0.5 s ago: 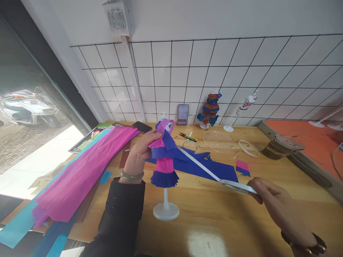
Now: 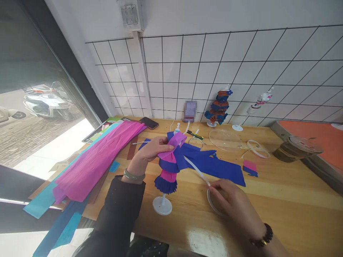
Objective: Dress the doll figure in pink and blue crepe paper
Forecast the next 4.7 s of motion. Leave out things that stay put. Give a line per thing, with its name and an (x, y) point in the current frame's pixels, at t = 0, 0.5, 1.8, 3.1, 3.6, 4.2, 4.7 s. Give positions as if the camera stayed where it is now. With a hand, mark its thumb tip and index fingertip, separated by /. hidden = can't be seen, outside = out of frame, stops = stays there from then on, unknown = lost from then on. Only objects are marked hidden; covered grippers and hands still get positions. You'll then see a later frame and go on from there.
doll in pink and blue crepe paper: (170, 166) (164, 165) (196, 175) (194, 173) (191, 175) (190, 183) (187, 181)
white tape roll: (217, 201) (216, 205) (206, 191) stops
left hand: (175, 148)/(176, 147) (169, 149)/(169, 149) (196, 176)/(194, 152) (192, 175)/(194, 178) (194, 176)/(195, 180) (194, 174)/(197, 177) (194, 171)/(196, 168)
right hand: (210, 189)/(209, 191) (197, 171)/(200, 177) (202, 173)/(200, 179) (201, 175)/(199, 181) (200, 174)/(196, 177) (199, 176)/(196, 175) (199, 175)/(200, 176)

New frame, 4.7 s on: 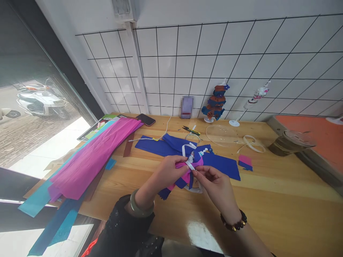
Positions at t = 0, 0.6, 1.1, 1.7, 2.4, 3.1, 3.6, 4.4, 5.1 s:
doll in pink and blue crepe paper: (182, 177) (183, 179) (181, 179) (180, 179) (178, 179) (180, 183) (179, 189) stops
left hand: (190, 166)/(192, 164) (191, 168)/(194, 162) (191, 167)/(192, 161) (190, 168)/(192, 162) (185, 166)/(189, 162) (182, 171)/(189, 168) (184, 165)/(183, 172) (189, 174)/(190, 171) unknown
right hand: (193, 171)/(195, 171) (195, 170)/(197, 179) (195, 173)/(197, 179) (194, 173)/(193, 173) (193, 171)/(195, 177) (194, 176)/(190, 172) (192, 179)/(189, 176) (192, 179)/(190, 180) (191, 177)/(189, 179)

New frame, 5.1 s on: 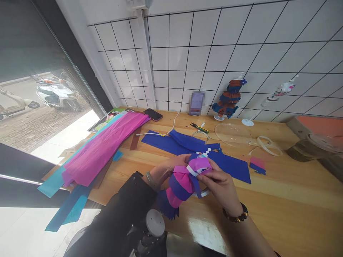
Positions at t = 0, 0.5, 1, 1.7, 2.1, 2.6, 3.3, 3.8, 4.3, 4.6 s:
doll in pink and blue crepe paper: (182, 184) (184, 187) (186, 188) (183, 180) (182, 181) (177, 177) (176, 177) (174, 176) stops
right hand: (198, 175)/(196, 177) (199, 175)/(196, 180) (200, 176)/(199, 185) (197, 167)/(193, 168) (196, 166)/(191, 170) (197, 170)/(188, 165) (192, 166)/(186, 168) (192, 167)/(185, 165) stops

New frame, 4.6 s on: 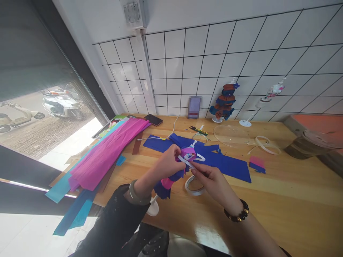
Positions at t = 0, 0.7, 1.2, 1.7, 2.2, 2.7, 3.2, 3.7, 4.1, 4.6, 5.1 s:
doll in pink and blue crepe paper: (174, 176) (179, 157) (180, 157) (179, 154) (176, 153) (174, 152) (173, 153) (173, 154) (171, 152) (168, 150) (162, 147)
white tape roll: (195, 186) (195, 186) (195, 186) (192, 182) (193, 181) (192, 176) (192, 181) (190, 179) (190, 182) (189, 192) (186, 195)
left hand: (184, 164)/(179, 156) (180, 162)/(182, 155) (179, 161)/(183, 154) (177, 157)/(180, 150) (179, 157)/(178, 149) (181, 155)/(176, 146) (180, 156)/(176, 147) (181, 159)/(177, 148) (180, 156)/(174, 145) (169, 154)/(171, 147) (167, 150)/(161, 139)
right hand: (192, 169)/(185, 163) (192, 168)/(185, 159) (192, 166)/(187, 163) (190, 164)/(186, 162) (191, 159)/(189, 165) (188, 164)/(187, 169) (186, 168)/(185, 173) (187, 170)/(186, 174) (187, 172)/(181, 170) (184, 170)/(179, 171) (181, 170)/(177, 166)

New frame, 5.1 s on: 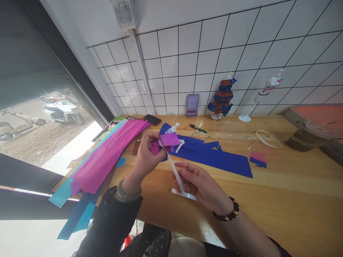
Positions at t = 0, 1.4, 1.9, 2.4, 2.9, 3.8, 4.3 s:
doll in pink and blue crepe paper: (160, 146) (159, 157) (160, 159) stops
white tape roll: (184, 194) (174, 187) (171, 188) stops
left hand: (165, 150)/(158, 139) (159, 156)/(153, 144) (160, 157)/(155, 146) (163, 160)/(158, 148) (164, 162)/(159, 148) (164, 164)/(161, 151) (164, 160)/(161, 149)
right hand: (179, 168)/(176, 165) (169, 155)/(170, 152) (169, 156)/(168, 152) (170, 156)/(168, 154) (169, 158)/(170, 158) (170, 156)/(175, 145) (172, 159)/(172, 152)

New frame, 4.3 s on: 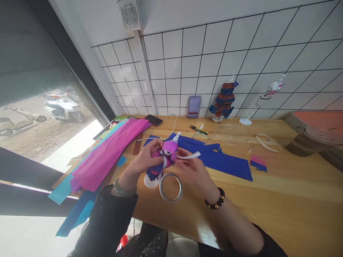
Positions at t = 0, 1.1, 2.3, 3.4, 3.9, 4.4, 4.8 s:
doll in pink and blue crepe paper: (162, 161) (160, 147) (154, 161) (158, 166) (158, 169) stops
white tape roll: (170, 187) (176, 185) (184, 190) (187, 193) (193, 189) stops
left hand: (165, 160)/(163, 149) (163, 152)/(162, 143) (161, 158)/(160, 148) (166, 161)/(163, 152) (170, 164)/(167, 155) (170, 164)/(166, 155) (167, 164)/(168, 154)
right hand: (174, 159)/(174, 152) (185, 152)/(179, 150) (169, 167)/(165, 161) (169, 161)/(164, 165) (170, 159)/(172, 169) (171, 162)/(173, 169) (172, 163)/(173, 165)

